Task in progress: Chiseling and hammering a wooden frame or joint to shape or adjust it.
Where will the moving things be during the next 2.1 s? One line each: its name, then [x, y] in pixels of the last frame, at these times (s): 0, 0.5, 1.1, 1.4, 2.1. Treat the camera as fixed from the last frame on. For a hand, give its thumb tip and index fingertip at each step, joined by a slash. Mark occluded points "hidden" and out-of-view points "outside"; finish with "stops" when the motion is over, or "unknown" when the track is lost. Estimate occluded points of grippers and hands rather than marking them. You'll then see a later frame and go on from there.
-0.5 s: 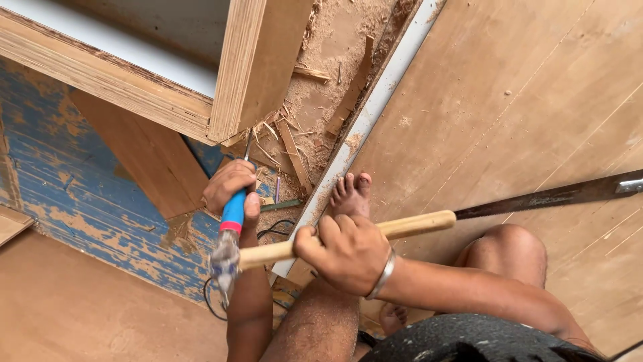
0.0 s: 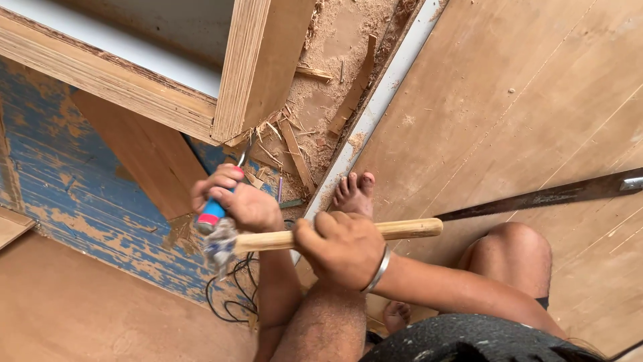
blue-handled chisel: [221, 196] [208, 188] [227, 192] [257, 171] [283, 201]
wooden-handled hammer: [301, 239] [382, 221] [391, 220] [387, 215] [400, 210]
left hand: [211, 183]/[205, 179] [224, 179]/[220, 187] [222, 175]/[232, 183] [255, 155]/[253, 162] [299, 210]/[292, 205]
right hand: [304, 245]/[301, 227] [366, 225]/[378, 218] [373, 226]/[386, 216] [375, 220]/[389, 213] [386, 214]/[397, 204]

